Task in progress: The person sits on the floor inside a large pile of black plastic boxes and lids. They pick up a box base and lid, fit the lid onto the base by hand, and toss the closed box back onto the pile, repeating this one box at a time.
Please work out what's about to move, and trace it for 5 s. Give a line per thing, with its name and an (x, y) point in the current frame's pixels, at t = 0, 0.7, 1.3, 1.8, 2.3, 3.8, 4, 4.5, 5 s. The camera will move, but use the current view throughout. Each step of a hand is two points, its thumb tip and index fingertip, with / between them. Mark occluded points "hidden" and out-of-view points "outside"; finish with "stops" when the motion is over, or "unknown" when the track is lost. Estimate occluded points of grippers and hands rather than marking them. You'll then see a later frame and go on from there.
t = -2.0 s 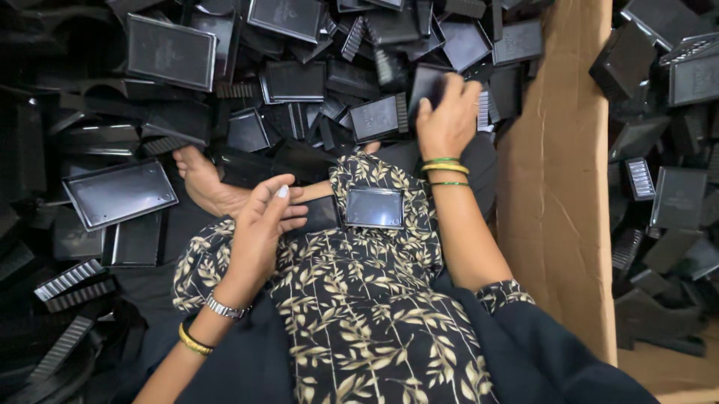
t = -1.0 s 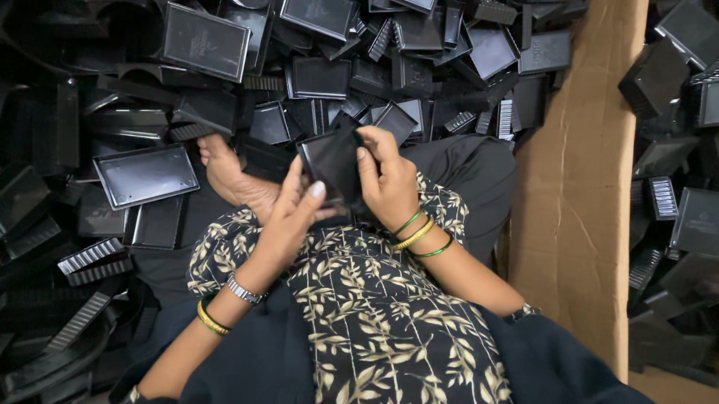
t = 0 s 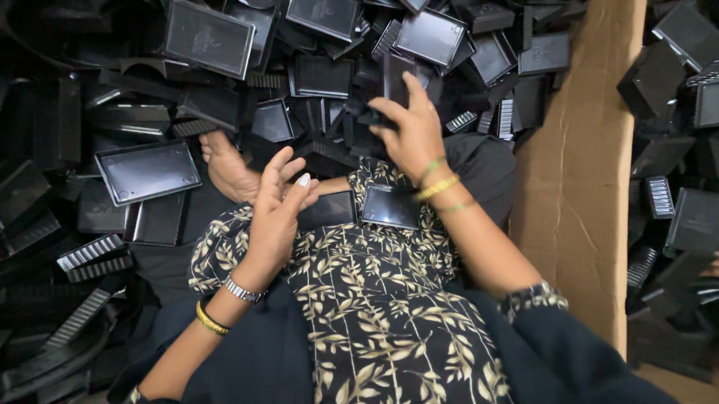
black plastic box base: (398, 79) (306, 155) (341, 167) (339, 168) (367, 169) hidden hidden hidden hidden
black ribbed box lid: hidden (349, 164) (360, 152) (351, 160) (372, 166) hidden hidden hidden hidden
black ribbed box lid: hidden hidden hidden hidden hidden (428, 89) (337, 152) (343, 159) hidden
left hand: (302, 181)/(288, 150) (311, 189)/(286, 129) (338, 173)/(320, 125) (350, 175)/(325, 124) (319, 163)/(331, 148) (314, 161)/(306, 125) (323, 166)/(300, 124) (312, 161)/(313, 136) (306, 158)/(311, 140)
right hand: (375, 131)/(374, 102) (358, 142)/(340, 133) (376, 149)/(367, 123) (348, 190)/(343, 134) (397, 162)/(390, 163) (416, 111)/(442, 82) (361, 170)/(350, 137) (347, 192)/(337, 153) (629, 74)/(617, 64)

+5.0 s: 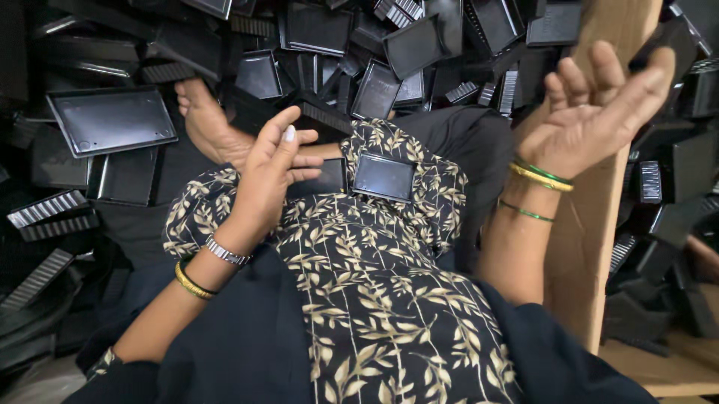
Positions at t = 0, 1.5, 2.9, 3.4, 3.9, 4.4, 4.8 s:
black plastic box base: (376, 91) (288, 132) hidden hidden hidden hidden hidden
black ribbed box lid: (413, 46) (317, 124) hidden hidden hidden hidden hidden
glossy black box base: (383, 177) hidden (380, 164) (341, 131) (291, 141) (309, 142) (303, 137)
black ribbed box lid: hidden (389, 83) (389, 83) (389, 83) (389, 82) (324, 123) (311, 128)
left hand: (291, 133)/(297, 112) (291, 129)/(276, 90) (303, 123)/(306, 103) (314, 138)/(333, 141) (246, 117)/(280, 90) (309, 143)/(290, 96) (306, 137)/(284, 89)
right hand: (646, 73)/(634, 59) (352, 174)/(348, 135) (418, 149)/(425, 143) (366, 125)/(370, 122) (410, 100)/(410, 63) (344, 161)/(336, 120) (333, 156)/(325, 119)

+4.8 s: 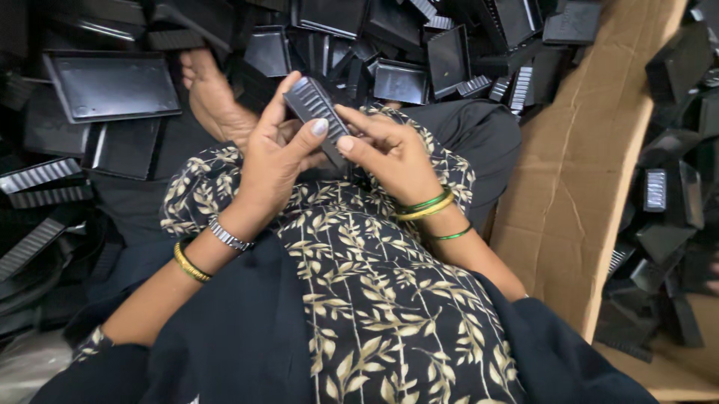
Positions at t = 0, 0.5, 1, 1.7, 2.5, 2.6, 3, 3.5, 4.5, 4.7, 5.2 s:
glossy black box base: (313, 126) (346, 141) hidden hidden hidden hidden hidden hidden hidden hidden hidden
black ribbed box lid: (324, 117) (352, 137) hidden hidden hidden hidden hidden hidden hidden hidden hidden
black plastic box base: (400, 83) (400, 83) (400, 83) (339, 34) outside outside (316, 127) (306, 127) (315, 128) (308, 127) (322, 130)
black ribbed box lid: hidden hidden hidden hidden hidden hidden hidden hidden hidden outside (386, 43)
left hand: (317, 125)/(297, 75) (319, 125)/(322, 104) (311, 119)/(312, 96) (311, 123)/(320, 110) (313, 123)/(324, 111) (313, 121)/(324, 110) (304, 109)/(318, 95) (261, 96)/(283, 65) (290, 111)/(295, 74) (283, 109)/(292, 80) (307, 117)/(299, 80)
right hand: (343, 146)/(337, 108) (373, 159)/(358, 145) (503, 35)/(501, 42) (353, 57)/(364, 57) outside outside (339, 114)/(348, 135) (368, 85)/(379, 71) outside (433, 13)/outside (426, 51)/(423, 31)

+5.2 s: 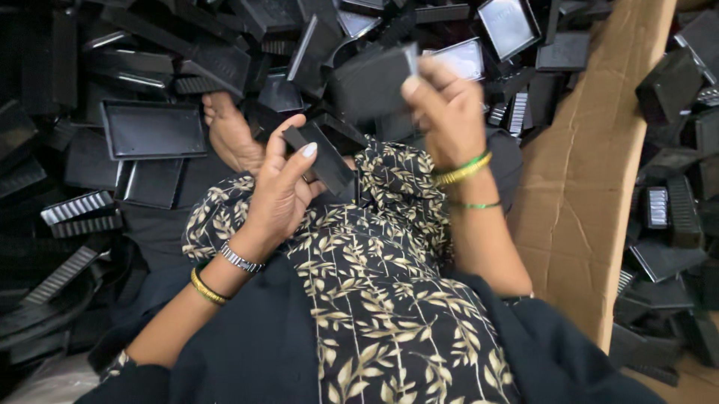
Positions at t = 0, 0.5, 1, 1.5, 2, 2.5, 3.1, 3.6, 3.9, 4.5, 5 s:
black plastic box base: (320, 160) (315, 150) (313, 153) (325, 150) (322, 157) (465, 93) hidden hidden hidden hidden hidden
black ribbed box lid: (376, 83) (325, 202) (334, 134) (339, 134) (326, 152) (468, 88) hidden hidden hidden hidden hidden
black plastic box base: hidden (391, 111) (391, 111) (391, 111) (391, 111) (391, 111) (399, 112) (281, 148) (306, 144) (319, 156) (336, 157)
black ribbed box lid: hidden hidden hidden hidden hidden hidden hidden hidden (355, 107) (331, 143) (349, 147)
left hand: (307, 150)/(300, 117) (302, 147)/(300, 117) (307, 143)/(298, 102) (334, 156)/(313, 105) (317, 149)/(313, 117) (307, 146)/(307, 117) (308, 149)/(320, 140) (242, 133)/(269, 105) (295, 137)/(288, 109) (324, 151)/(306, 110) (312, 139)/(319, 119)
right hand: (412, 89)/(410, 72) (347, 213)/(331, 163) (357, 180)/(350, 129) (361, 162)/(350, 131) (337, 190)/(336, 140) (484, 112)/(479, 124) (418, 105)/(419, 96) (344, 134)/(354, 107) (367, 108)/(369, 94) (350, 161)/(342, 125) (358, 167)/(347, 140)

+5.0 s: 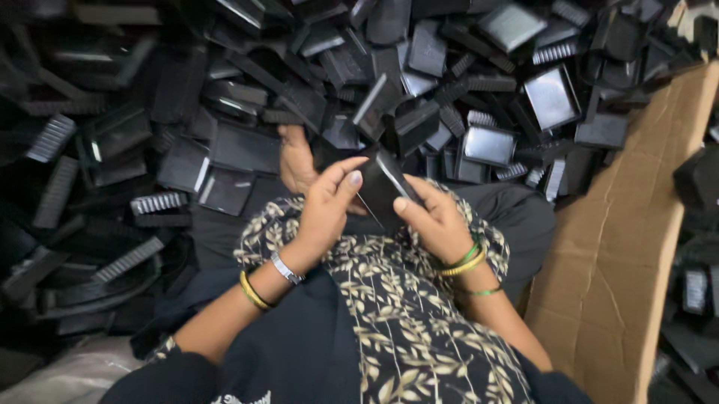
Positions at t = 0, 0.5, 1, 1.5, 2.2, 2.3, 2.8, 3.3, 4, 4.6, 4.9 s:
black plastic box base: hidden (416, 126) (416, 123) (399, 157) (348, 182) (351, 183) (362, 186) (373, 184) (393, 196) hidden hidden
black ribbed box lid: hidden hidden hidden hidden (490, 90) (489, 90) (393, 187) (382, 178) (396, 192) hidden hidden
black plastic box base: hidden hidden hidden hidden hidden hidden (429, 161) (429, 161) (429, 161) (424, 155) (363, 174)
left hand: (357, 174)/(365, 158) (348, 177)/(353, 160) (346, 185)/(356, 176) (361, 192)/(367, 176) (334, 172)/(329, 142) (332, 172)/(331, 143) (364, 186)/(356, 143) (380, 194)/(366, 144) (364, 181)/(374, 171) (360, 190)/(362, 172) (352, 182)/(364, 167)
right hand: (396, 205)/(388, 180) (699, 189)/outside (415, 151)/(409, 100) (410, 179)/(419, 153) (460, 82)/(488, 75) (451, 82)/(479, 74) (414, 205)/(407, 178) (393, 211)/(392, 171) (428, 202)/(422, 200) (411, 172)/(420, 172) (387, 198)/(390, 199)

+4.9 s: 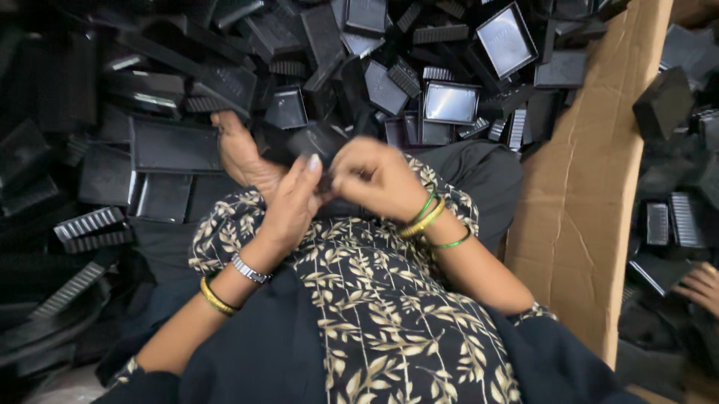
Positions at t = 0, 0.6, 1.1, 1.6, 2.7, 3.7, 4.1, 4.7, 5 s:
black plastic box base: (320, 149) (311, 172) (312, 163) (323, 170) hidden hidden hidden hidden hidden
black ribbed box lid: hidden (392, 73) (330, 149) (333, 162) hidden hidden hidden hidden hidden
glossy black box base: (451, 103) (451, 103) (451, 103) (451, 103) (445, 97) (300, 162) (303, 160) (303, 157) (309, 162)
black box lid with logo: hidden hidden hidden hidden hidden (368, 85) (342, 102) stops
black ribbed box lid: hidden hidden (383, 91) (383, 91) (383, 91) (380, 94) (380, 95) (338, 150) (342, 144)
left hand: (310, 159)/(322, 141) (277, 153)/(295, 128) (323, 168)/(297, 122) (296, 156)/(305, 134) (326, 172)/(337, 165) (285, 155)/(285, 121) (301, 158)/(284, 124) (326, 169)/(298, 116) (334, 170)/(303, 115)
right hand: (348, 171)/(352, 172) (389, 89)/(404, 65) (353, 176)/(347, 133) (340, 192)/(337, 153) (445, 125)/(451, 115) (365, 109)/(372, 92) (379, 110)/(389, 83) (354, 176)/(348, 138) (363, 163)/(354, 130)

